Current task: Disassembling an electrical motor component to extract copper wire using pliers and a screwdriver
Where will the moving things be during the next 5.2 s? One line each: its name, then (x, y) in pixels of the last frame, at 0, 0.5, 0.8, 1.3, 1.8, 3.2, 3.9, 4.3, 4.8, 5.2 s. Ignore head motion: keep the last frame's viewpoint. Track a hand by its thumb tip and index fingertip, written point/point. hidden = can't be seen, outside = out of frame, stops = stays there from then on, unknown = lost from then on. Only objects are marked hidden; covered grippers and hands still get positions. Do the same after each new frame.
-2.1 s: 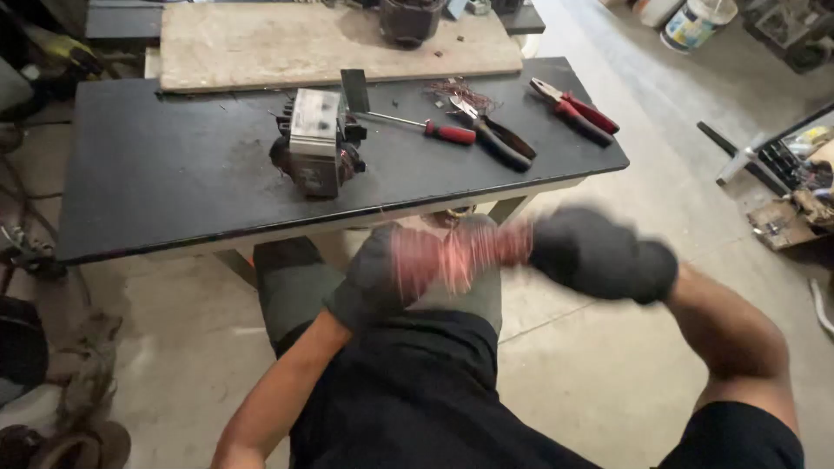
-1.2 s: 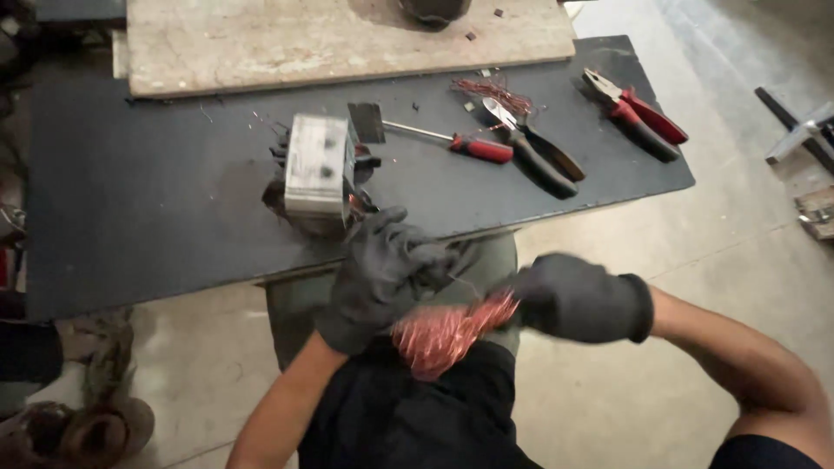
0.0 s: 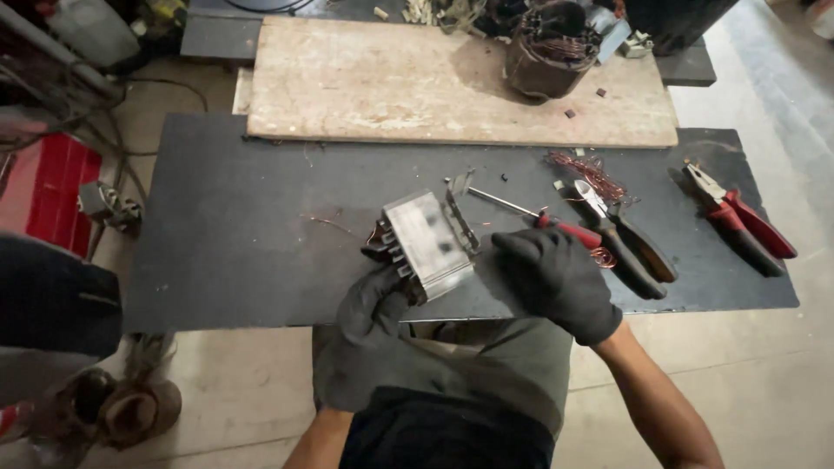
left hand: (384, 296)/(387, 273) (374, 280)/(390, 259) (371, 264)/(380, 252) (368, 255)/(359, 243) (386, 308)/(354, 304) (457, 410)/(453, 420) (419, 269)/(359, 223) (441, 299)/(364, 281) (402, 291)/(370, 282) (434, 306)/(379, 263)
right hand: (512, 273)/(502, 237) (470, 275)/(473, 255) (474, 278)/(476, 244) (475, 261)/(468, 233) (490, 274)/(476, 259) (478, 297)/(456, 255) (465, 290)/(455, 263) (465, 293)/(456, 268) (437, 327)/(455, 247) (435, 308)/(457, 244)

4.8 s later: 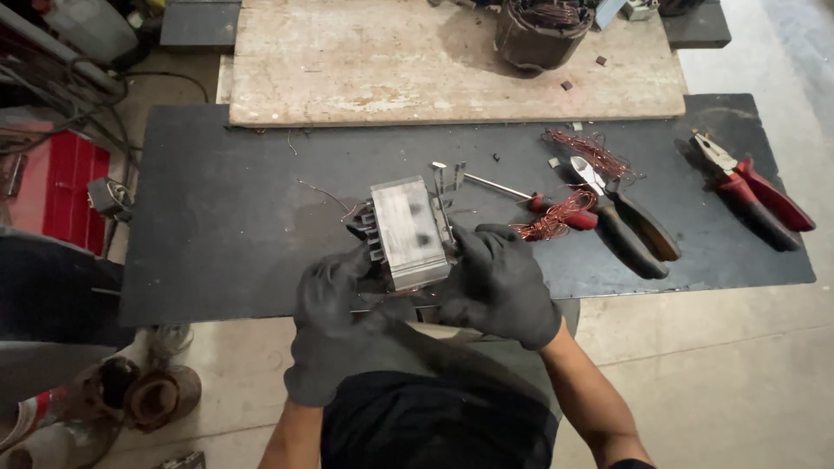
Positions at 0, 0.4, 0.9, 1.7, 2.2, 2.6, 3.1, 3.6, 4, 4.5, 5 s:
left hand: (393, 275)/(363, 267) (429, 289)/(370, 247) (394, 288)/(363, 243) (380, 266)/(382, 263) (348, 286)/(362, 242) (370, 279)/(368, 253) (356, 267)/(366, 242) (357, 254)/(360, 245) (365, 273)/(360, 255) (345, 284)/(340, 301) (361, 278)/(366, 264)
right hand: (434, 310)/(450, 228) (431, 292)/(451, 225) (458, 288)/(461, 235) (456, 269)/(462, 237) (486, 243)/(472, 229) (464, 235)/(459, 233) (468, 236)/(456, 215) (473, 246)/(469, 234) (463, 231)/(472, 243) (459, 231)/(475, 239) (475, 239)/(475, 237)

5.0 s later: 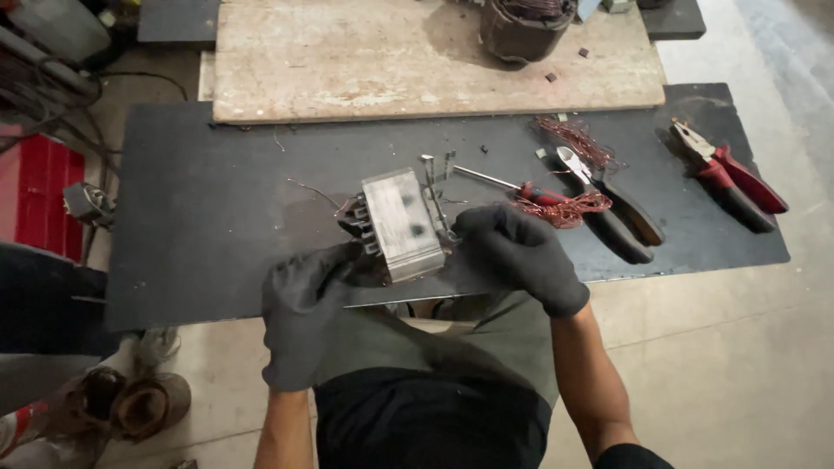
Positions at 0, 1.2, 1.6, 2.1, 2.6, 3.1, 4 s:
left hand: (348, 273)/(353, 260) (355, 278)/(350, 252) (333, 273)/(335, 248) (358, 248)/(356, 248) (354, 276)/(349, 255) (358, 241)/(359, 231) (363, 270)/(363, 247)
right hand: (460, 230)/(461, 228) (445, 233)/(433, 219) (465, 232)/(456, 221) (457, 245)/(458, 236) (435, 229)/(430, 221) (431, 227)/(433, 225) (461, 251)/(454, 235)

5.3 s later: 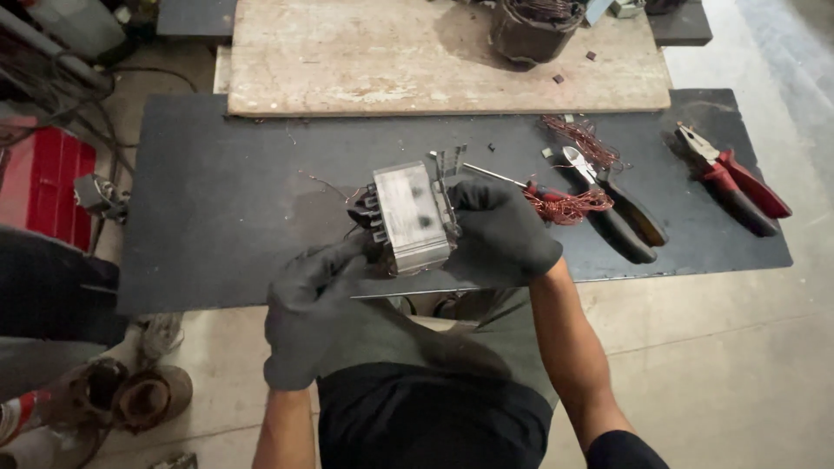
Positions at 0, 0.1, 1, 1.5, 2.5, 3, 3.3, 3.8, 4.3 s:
left hand: (353, 253)/(357, 231) (340, 256)/(340, 235) (342, 258)/(355, 233) (356, 252)/(357, 233) (359, 248)/(353, 232) (367, 264)/(382, 239) (333, 268)/(347, 238) (357, 267)/(353, 240) (348, 251)/(348, 234)
right hand: (437, 222)/(431, 221) (459, 219)/(459, 217) (460, 212)/(458, 211) (448, 224)/(452, 226) (463, 250)/(461, 231) (465, 243)/(466, 234) (476, 227)/(469, 222) (454, 223)/(460, 227) (479, 234)/(481, 229)

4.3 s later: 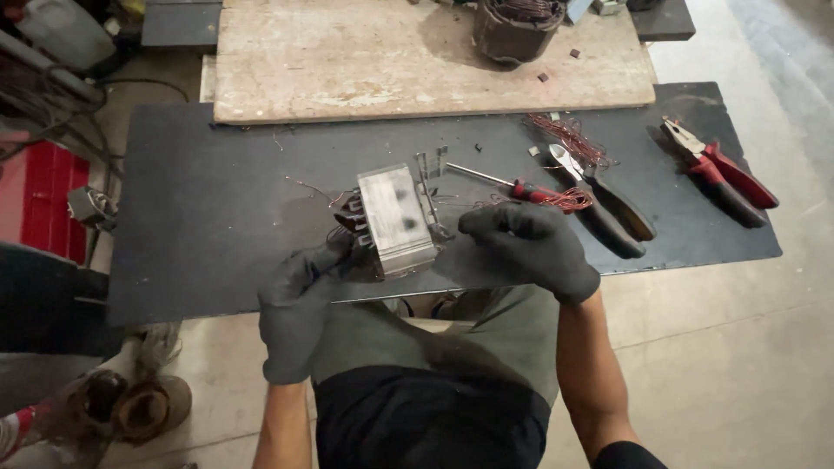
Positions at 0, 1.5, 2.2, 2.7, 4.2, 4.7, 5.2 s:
left hand: (344, 256)/(344, 239) (338, 249)/(333, 244) (368, 260)/(371, 235) (353, 272)/(371, 244) (358, 272)/(358, 245) (352, 263)/(353, 234) (359, 271)/(361, 253)
right hand: (474, 237)/(476, 232) (456, 224)/(441, 219) (461, 255)/(459, 218) (451, 245)/(451, 230) (464, 231)/(455, 220) (456, 228)/(451, 220) (447, 237)/(459, 244)

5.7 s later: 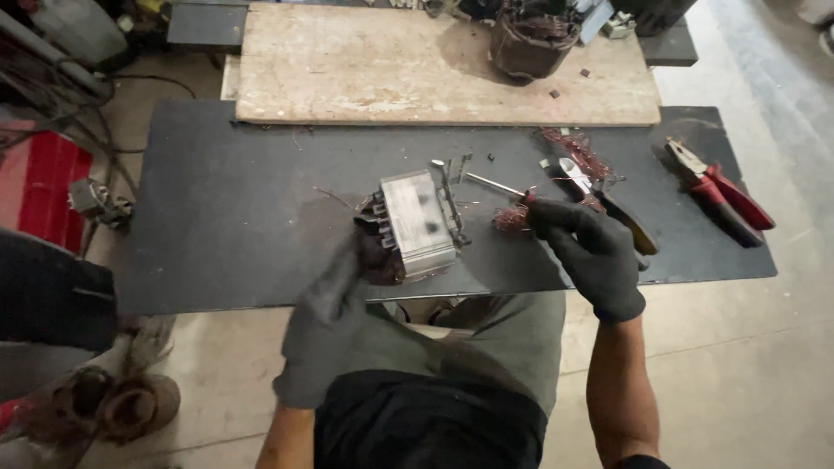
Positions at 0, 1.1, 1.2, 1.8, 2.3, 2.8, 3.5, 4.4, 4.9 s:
grey laminated motor stator: (417, 225) (397, 225) (398, 225) (399, 218) (399, 218) (399, 218) hidden hidden hidden
large bundle of copper wire: (541, 215) (601, 238) (601, 238) (536, 298) (558, 340) (674, 399) hidden outside outside
left hand: (361, 287)/(356, 244) (357, 232)/(368, 229) (350, 235)/(362, 236) (396, 327)/(380, 315) (544, 388)/(545, 329) (656, 352)/(668, 345) outside outside outside
right hand: (539, 222)/(536, 207) (452, 232)/(468, 159) (469, 234)/(475, 159) (573, 304)/(562, 265) (581, 335)/(564, 308) (683, 407)/(668, 353) unknown

